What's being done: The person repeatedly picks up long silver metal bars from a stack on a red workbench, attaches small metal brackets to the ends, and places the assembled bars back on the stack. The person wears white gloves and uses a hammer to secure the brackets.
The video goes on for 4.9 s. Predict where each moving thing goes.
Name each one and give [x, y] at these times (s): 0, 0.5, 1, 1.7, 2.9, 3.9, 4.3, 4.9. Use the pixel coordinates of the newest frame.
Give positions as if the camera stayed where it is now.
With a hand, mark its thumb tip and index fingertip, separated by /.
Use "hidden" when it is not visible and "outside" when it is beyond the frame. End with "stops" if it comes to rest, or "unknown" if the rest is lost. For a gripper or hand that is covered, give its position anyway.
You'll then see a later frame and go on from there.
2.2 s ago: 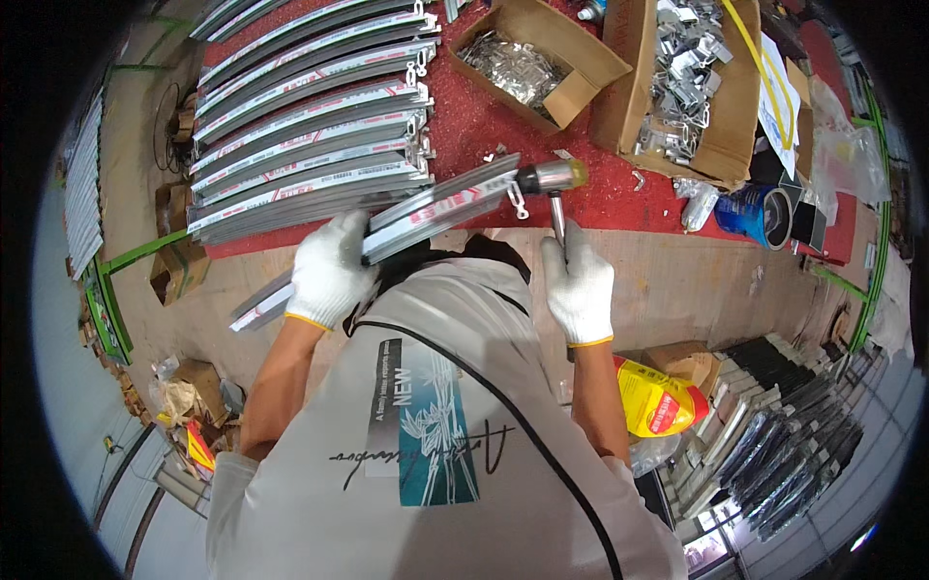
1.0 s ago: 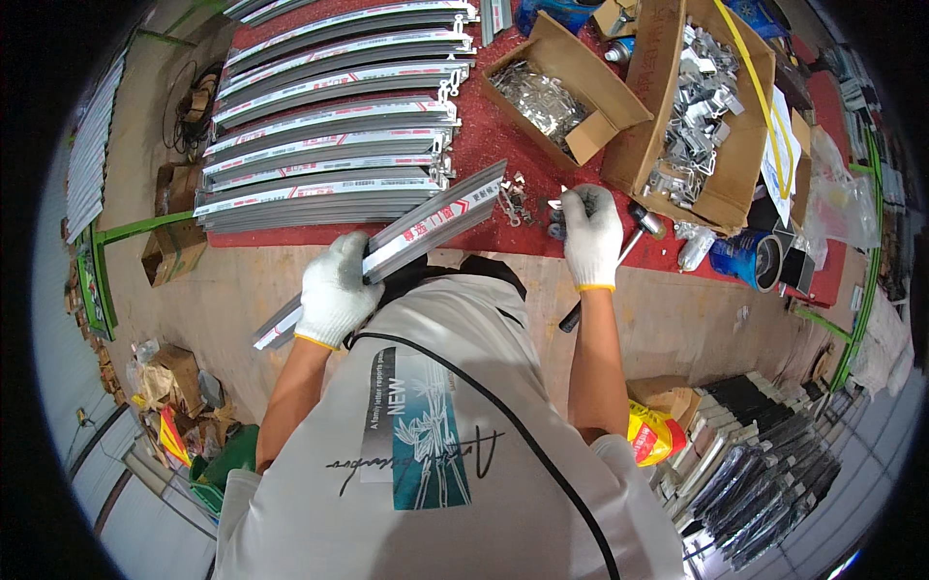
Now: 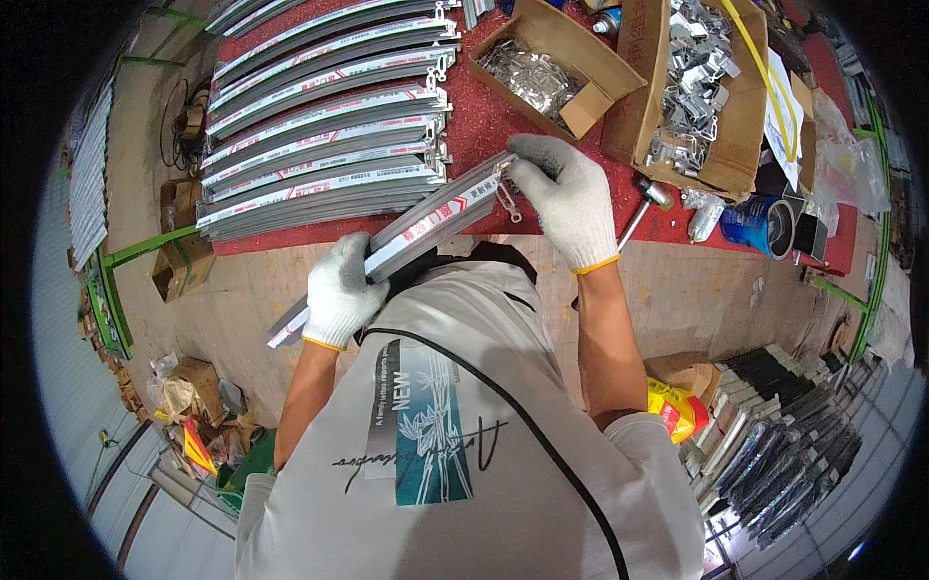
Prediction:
long silver metal bar: [389, 252] [387, 251] [380, 248] [380, 249] [386, 259] [394, 269] [391, 270] [282, 103]
left hand: [378, 274]/[367, 241] [376, 278]/[367, 244] [370, 279]/[358, 243] [374, 280]/[359, 243] [380, 286]/[368, 257] [378, 289]/[374, 261] [383, 283]/[379, 256] [321, 109]/[303, 109]
right hand: [519, 165]/[520, 148] [514, 173]/[507, 164] [568, 191]/[566, 179] [542, 194]/[549, 194] [533, 178]/[522, 170] [523, 181]/[522, 169] [543, 148]/[499, 151] [448, 153]/[451, 139]

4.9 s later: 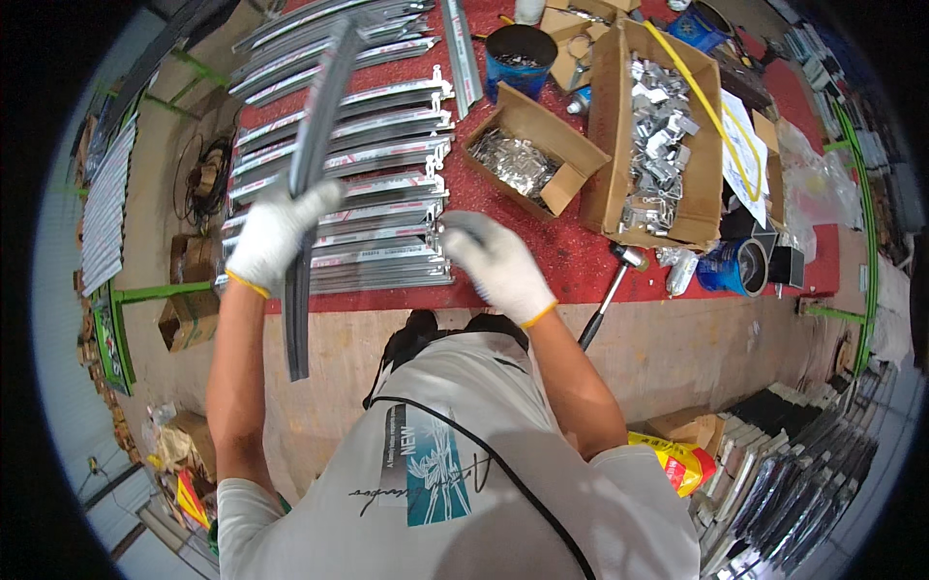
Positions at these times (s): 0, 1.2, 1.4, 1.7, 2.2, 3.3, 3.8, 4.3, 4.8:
long silver metal bar: [306, 181] [375, 319] [372, 322] [359, 321] [355, 320] [371, 317] [376, 311] [387, 320] [391, 315]
flat metal corner piece: hidden hidden hidden hidden hidden [504, 215] [525, 248] stops
left hand: [340, 191]/[322, 188] [385, 333]/[377, 312] [373, 334]/[366, 321] [361, 329]/[354, 324] [358, 322]/[360, 321] [359, 328]/[369, 342] [366, 326]/[370, 340] [384, 327]/[385, 340] [386, 328]/[385, 331]
right hand: [445, 234]/[447, 221] [451, 329]/[425, 298] [494, 188]/[498, 174] [510, 140]/[511, 137] [518, 145]/[516, 138] [511, 214]/[516, 211] [595, 242]/[596, 222] [645, 180]/[645, 177] [682, 159]/[680, 153]

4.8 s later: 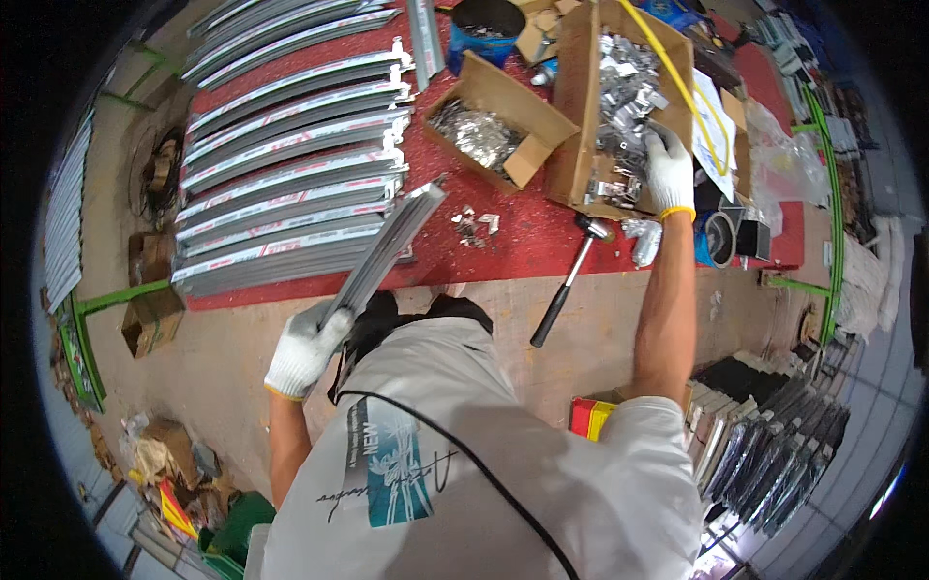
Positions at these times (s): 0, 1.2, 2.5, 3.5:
long silver metal bar: [353, 299] [356, 304] [350, 294] [330, 292]
small metal bracket: hidden [486, 173] [454, 168] [402, 175]
left hand: [349, 313]/[348, 316] [366, 311]/[351, 301] [364, 296]/[350, 295] [331, 296]/[326, 314]
right hand: [651, 133]/[648, 127] [483, 179]/[485, 160] [458, 171]/[459, 165] [510, 232]/[519, 226]

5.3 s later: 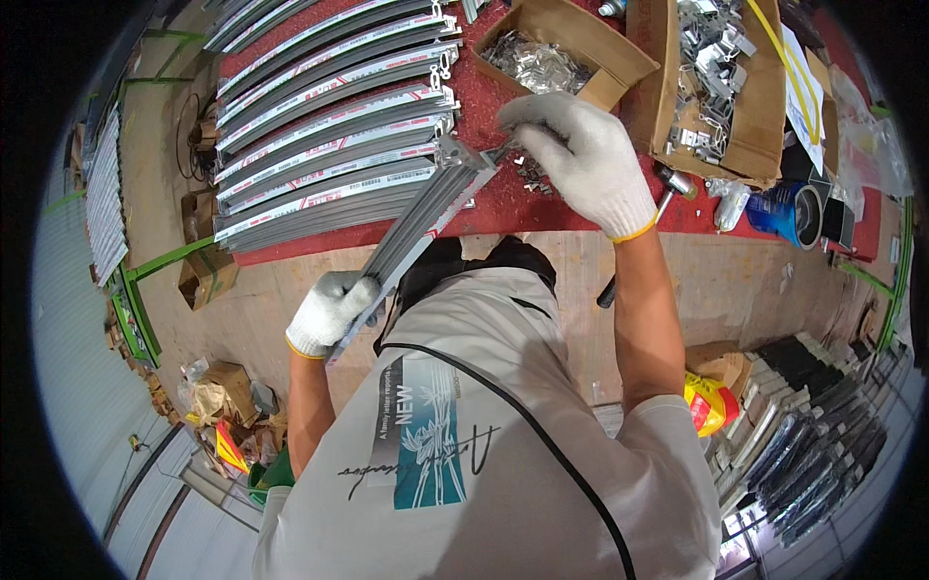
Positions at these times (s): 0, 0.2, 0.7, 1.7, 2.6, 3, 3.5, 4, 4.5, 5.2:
small metal bracket: [453, 146] [454, 148] [453, 146] [454, 156] [447, 146] [421, 134] [438, 141] [446, 146] stops
left hand: [373, 285]/[379, 300] [373, 284]/[376, 303] [376, 283]/[378, 305] [368, 283]/[376, 298] [360, 284]/[374, 299] [348, 281]/[374, 286] [362, 280]/[383, 291] [368, 281]/[381, 293] [377, 277]/[391, 292] [376, 280]/[393, 296]
right hand: [524, 130]/[510, 116] [521, 131]/[506, 115] [512, 135]/[498, 117] [534, 160]/[519, 136] [482, 210]/[471, 214] [565, 198]/[565, 188] [549, 195]/[560, 193] [557, 196]/[567, 194] [547, 194]/[560, 192] [566, 185]/[556, 181]

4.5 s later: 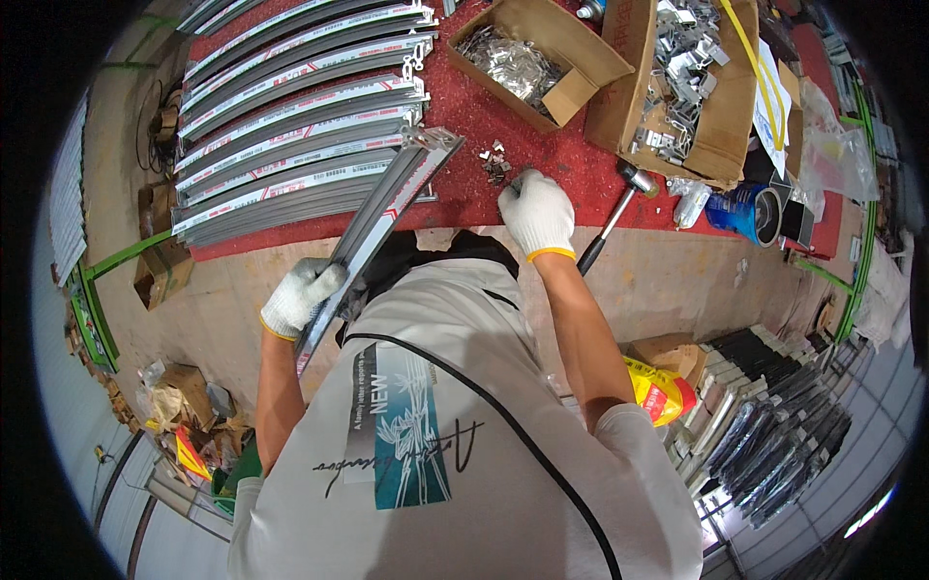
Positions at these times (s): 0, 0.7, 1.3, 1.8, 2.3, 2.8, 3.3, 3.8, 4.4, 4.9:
long silver metal bar: [360, 249] [356, 254] [356, 253] [364, 252] [370, 256] [373, 247] [316, 214] [273, 132] [285, 127] [282, 126]
small metal bracket: [421, 136] [417, 140] [415, 140] [420, 150] [438, 162] hidden hidden hidden hidden hidden
left hand: [338, 271]/[351, 286] [337, 274]/[352, 291] [337, 277]/[347, 291] [342, 279]/[346, 296] [348, 281]/[345, 299] [348, 270]/[355, 287] [322, 228]/[315, 187] [273, 144]/[280, 114] [274, 154]/[283, 126] [282, 72]/[278, 43]
right hand: [509, 188]/[522, 187] [530, 179]/[520, 176] [507, 161]/[498, 155] [489, 147]/[478, 146] [487, 160]/[477, 158] [462, 176]/[442, 171] [444, 126]/[435, 126] [422, 151]/[411, 150] [511, 176]/[503, 168] [507, 182]/[503, 174]

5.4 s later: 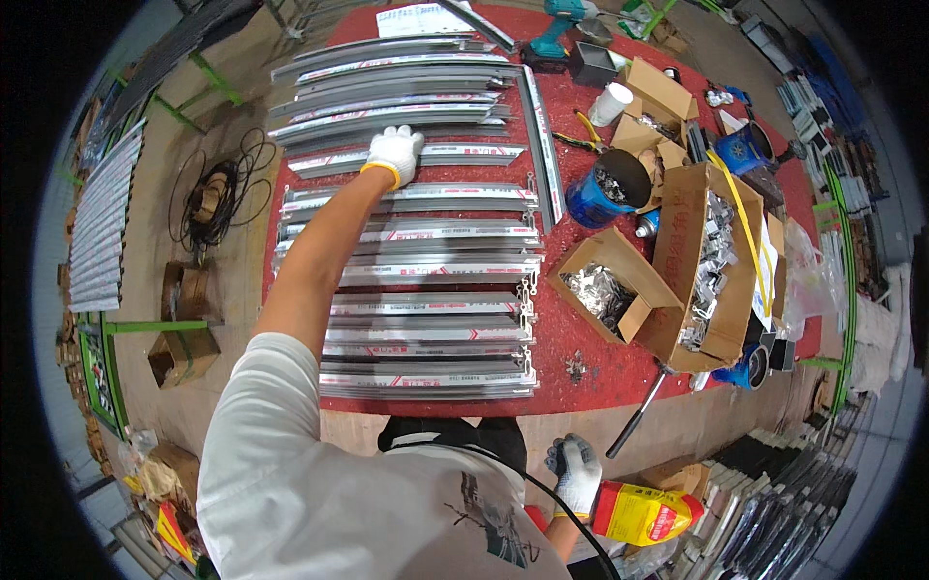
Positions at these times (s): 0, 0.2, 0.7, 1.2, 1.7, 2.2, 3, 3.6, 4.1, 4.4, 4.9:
long silver metal bar: [406, 157] [409, 148] [386, 149] [474, 390] [535, 458] [508, 435] [533, 440] [532, 436] [559, 453] [552, 454] [549, 456]
small metal bracket: hidden hidden hidden hidden hidden hidden [688, 313] [657, 333] hidden hidden hidden
left hand: [405, 160]/[414, 143] [411, 154]/[417, 140] [402, 113]/[408, 130] [455, 419]/[432, 380] [496, 469]/[480, 426] [495, 459]/[474, 429] [512, 443]/[501, 434] [511, 435]/[506, 432] [516, 442]/[507, 441] [519, 460]/[504, 442] [515, 463]/[508, 416]
right hand: [572, 441]/[569, 434] [563, 439]/[562, 431] [571, 412]/[570, 404] [639, 317]/[615, 303] [638, 350]/[620, 347] [658, 342]/[649, 332] [695, 319]/[681, 309] [663, 337]/[650, 319] [638, 354]/[637, 349] [628, 356]/[630, 350] [628, 367]/[625, 348]

